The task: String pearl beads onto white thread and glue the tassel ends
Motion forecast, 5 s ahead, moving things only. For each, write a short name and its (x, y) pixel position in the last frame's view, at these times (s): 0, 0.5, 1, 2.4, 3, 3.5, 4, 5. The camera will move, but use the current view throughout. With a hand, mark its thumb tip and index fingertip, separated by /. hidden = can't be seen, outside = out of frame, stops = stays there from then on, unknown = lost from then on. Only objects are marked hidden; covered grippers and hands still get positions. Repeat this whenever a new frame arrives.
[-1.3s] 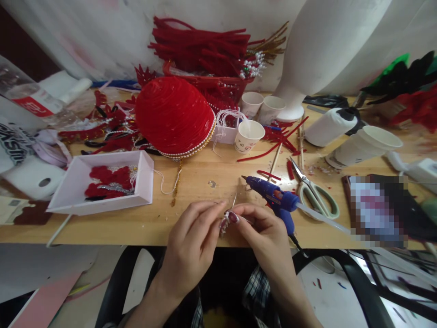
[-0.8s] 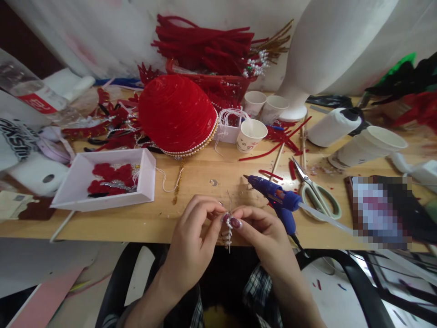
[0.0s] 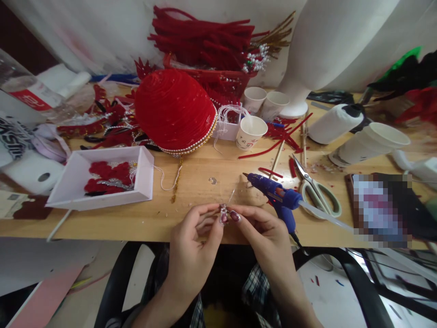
white thread with beaded tassels: (225, 213) (224, 216) (223, 221) (226, 225) (226, 226) (227, 231) (232, 233) (233, 233)
left hand: (221, 217)/(221, 210) (218, 212)/(217, 217) (213, 210)/(212, 216) (226, 219)/(225, 216) (226, 224)/(227, 219) (230, 227)/(228, 221) (232, 229)/(233, 223) (230, 228)/(231, 229)
right hand: (231, 213)/(228, 209) (233, 213)/(229, 209) (232, 210)/(229, 209) (228, 219)/(228, 210) (234, 224)/(221, 218) (236, 223)/(224, 219) (233, 226)/(224, 223) (239, 227)/(231, 226)

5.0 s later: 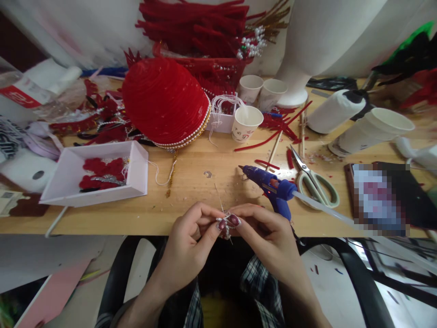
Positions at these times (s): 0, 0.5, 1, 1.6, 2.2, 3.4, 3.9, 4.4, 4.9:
white thread with beaded tassels: (227, 225) (218, 226) (210, 223) (201, 218) (204, 203) (214, 204) (220, 205) (218, 207) (216, 205)
left hand: (224, 220)/(225, 221) (218, 208)/(213, 214) (210, 204)/(204, 214) (195, 197)/(192, 207) (195, 188)/(200, 197) (209, 192)/(210, 200) (213, 198)/(214, 205) (211, 196)/(214, 205) (207, 197)/(214, 203)
right hand: (232, 219)/(224, 218) (230, 216)/(227, 220) (234, 215)/(234, 221) (238, 223)/(239, 232) (227, 211)/(231, 207) (220, 206)/(216, 224) (227, 201)/(229, 229) stops

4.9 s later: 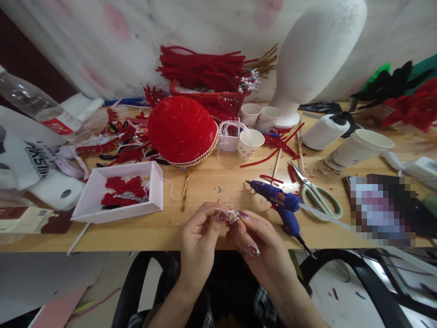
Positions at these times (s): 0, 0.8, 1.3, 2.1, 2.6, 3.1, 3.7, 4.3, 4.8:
white thread with beaded tassels: (232, 217) (226, 216) (227, 227) (223, 235) (227, 240) (225, 235) (225, 231) (228, 227) (231, 202)
left hand: (224, 210)/(230, 216) (213, 202)/(215, 208) (222, 209)/(226, 221) (223, 209)/(222, 227) (225, 211)/(225, 232) (223, 210)/(228, 229) (228, 205)/(228, 215) (222, 203)/(225, 211) (214, 191)/(205, 189)
right hand: (240, 212)/(245, 237) (239, 212)/(236, 244) (232, 223)/(227, 229) (229, 231)/(229, 242) (239, 223)/(239, 240) (241, 218)/(238, 237) (247, 209)/(251, 238) (262, 210)/(260, 228) (249, 232)/(248, 230)

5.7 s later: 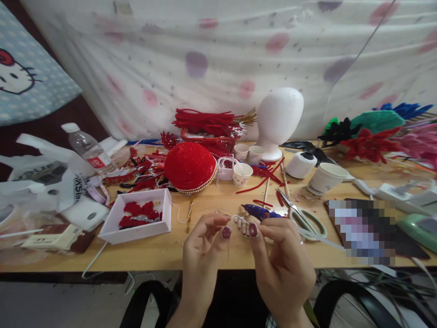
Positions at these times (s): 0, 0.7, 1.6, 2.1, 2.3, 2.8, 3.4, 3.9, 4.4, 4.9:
white thread with beaded tassels: (241, 224) (234, 224) (230, 232) (217, 225) (220, 227) (228, 225) (218, 233) (217, 226) (220, 221) (217, 187)
blue hot glue gun: (266, 215) (266, 215) (266, 215) (266, 215) (266, 215) (266, 215) (266, 215) (267, 218) (275, 216) (291, 212)
left hand: (229, 225)/(226, 222) (223, 215)/(221, 220) (222, 225)/(221, 230) (207, 213)/(205, 218) (212, 217)/(209, 220) (213, 220)/(214, 223) (211, 218)/(212, 220) (213, 216)/(212, 219) (212, 210)/(212, 211) (209, 182)/(209, 180)
right hand: (253, 230)/(251, 235) (247, 229)/(243, 224) (237, 235)/(234, 244) (253, 246)/(261, 262) (234, 238)/(231, 243) (237, 233)/(230, 240) (229, 243)/(221, 252) (268, 225)/(276, 217) (265, 219)/(268, 224) (268, 210)/(271, 218)

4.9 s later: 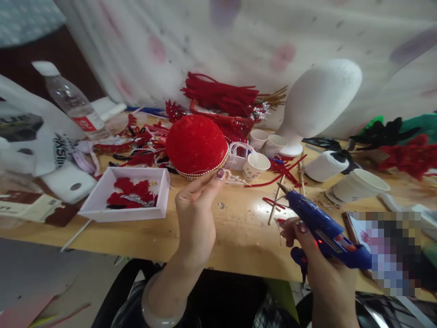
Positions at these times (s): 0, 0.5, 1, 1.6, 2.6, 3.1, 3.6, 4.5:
white thread with beaded tassels: (233, 180) (225, 153) (234, 159) (257, 222) (238, 226) (233, 218) (237, 216) (238, 222)
blue hot glue gun: (322, 228) (332, 233) (350, 244) (316, 233) (318, 244) (304, 265) stops
left hand: (222, 172)/(223, 169) (214, 140)/(222, 139) (215, 147)/(218, 142) (250, 210)/(249, 210) (228, 210)/(225, 216) (223, 206)/(220, 212) (226, 208)/(224, 214) (227, 209)/(225, 216)
right hand: (290, 218)/(287, 225) (303, 219)/(291, 224) (303, 224)/(293, 231) (265, 221)/(268, 227) (287, 239)/(274, 243) (280, 273)/(274, 276) (285, 276)/(275, 274) (282, 274)/(272, 273)

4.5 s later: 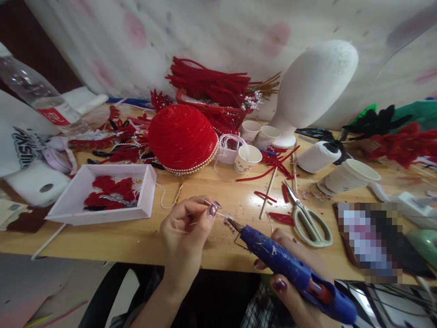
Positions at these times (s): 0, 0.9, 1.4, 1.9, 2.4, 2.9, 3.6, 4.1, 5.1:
blue hot glue gun: (292, 271) (297, 276) (276, 279) (272, 269) (279, 276) (279, 274) (279, 273) (285, 274) (283, 275)
right hand: (270, 277)/(260, 272) (273, 286)/(263, 272) (253, 273)/(261, 281) (242, 267)/(257, 265) (244, 274)/(258, 269) (244, 268)/(254, 267) (249, 263)/(256, 266) (252, 265)/(258, 267) (249, 265)/(257, 269)

